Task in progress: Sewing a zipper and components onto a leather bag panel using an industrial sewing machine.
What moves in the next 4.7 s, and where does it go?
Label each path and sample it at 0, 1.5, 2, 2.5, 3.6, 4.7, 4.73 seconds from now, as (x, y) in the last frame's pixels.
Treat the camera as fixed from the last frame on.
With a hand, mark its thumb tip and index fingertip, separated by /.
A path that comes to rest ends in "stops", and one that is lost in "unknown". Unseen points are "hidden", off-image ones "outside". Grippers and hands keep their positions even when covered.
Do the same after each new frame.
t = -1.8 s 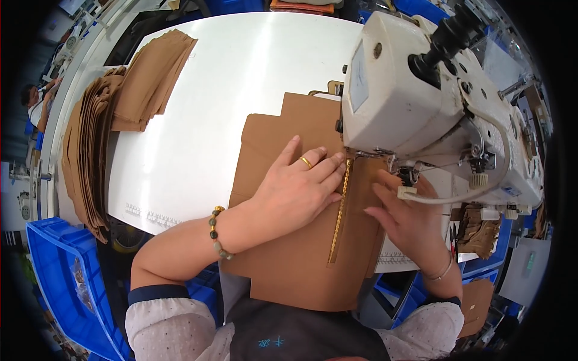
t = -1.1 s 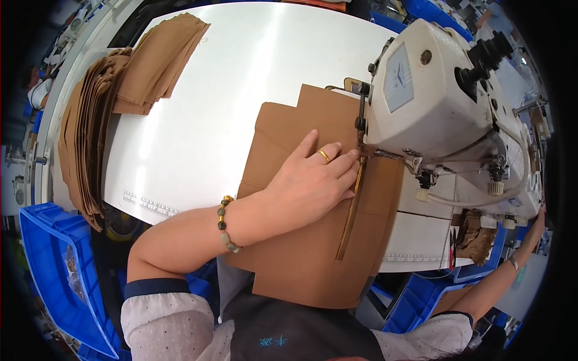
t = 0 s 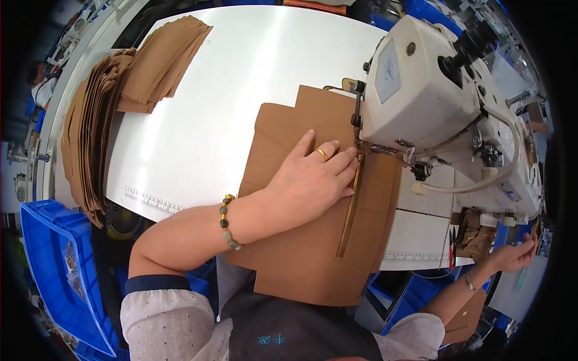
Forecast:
brown leather bag panel with gold zipper: (315, 195) (316, 197) (316, 196) (317, 192) (320, 184) (330, 181) (331, 181)
left hand: (346, 192)/(353, 160) (339, 200)/(348, 163) (341, 202)/(348, 160) (342, 198)/(348, 156) (342, 188)/(347, 150) (324, 216)/(315, 214) (324, 215)/(317, 212)
right hand: (527, 238)/(530, 234) (351, 209)/(356, 172) (351, 211)/(357, 168) (351, 207)/(359, 164) (354, 195)/(364, 163) (343, 256)/(350, 249) (340, 257)/(345, 248)

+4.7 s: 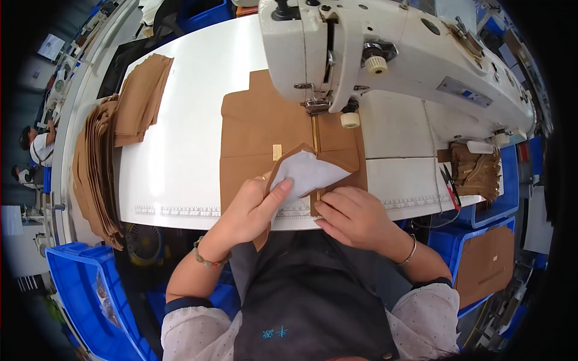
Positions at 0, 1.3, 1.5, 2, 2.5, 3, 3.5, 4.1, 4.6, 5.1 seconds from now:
left hand: (290, 180)/(290, 182) (303, 237)/(322, 207) (305, 236)/(323, 207) (309, 234)/(322, 207) (327, 253)/(320, 210) (312, 229)/(319, 207) (318, 216)/(306, 158) (319, 217)/(306, 157) (320, 216)/(309, 157) (318, 207)/(309, 148)
right hand: (327, 220)/(327, 209) (332, 239)/(330, 217) (333, 239)/(327, 220) (335, 237)/(326, 222) (347, 238)/(344, 223) (332, 223)/(330, 203) (331, 203)/(324, 177) (328, 194)/(320, 158) (329, 203)/(323, 163) (325, 194)/(322, 152)

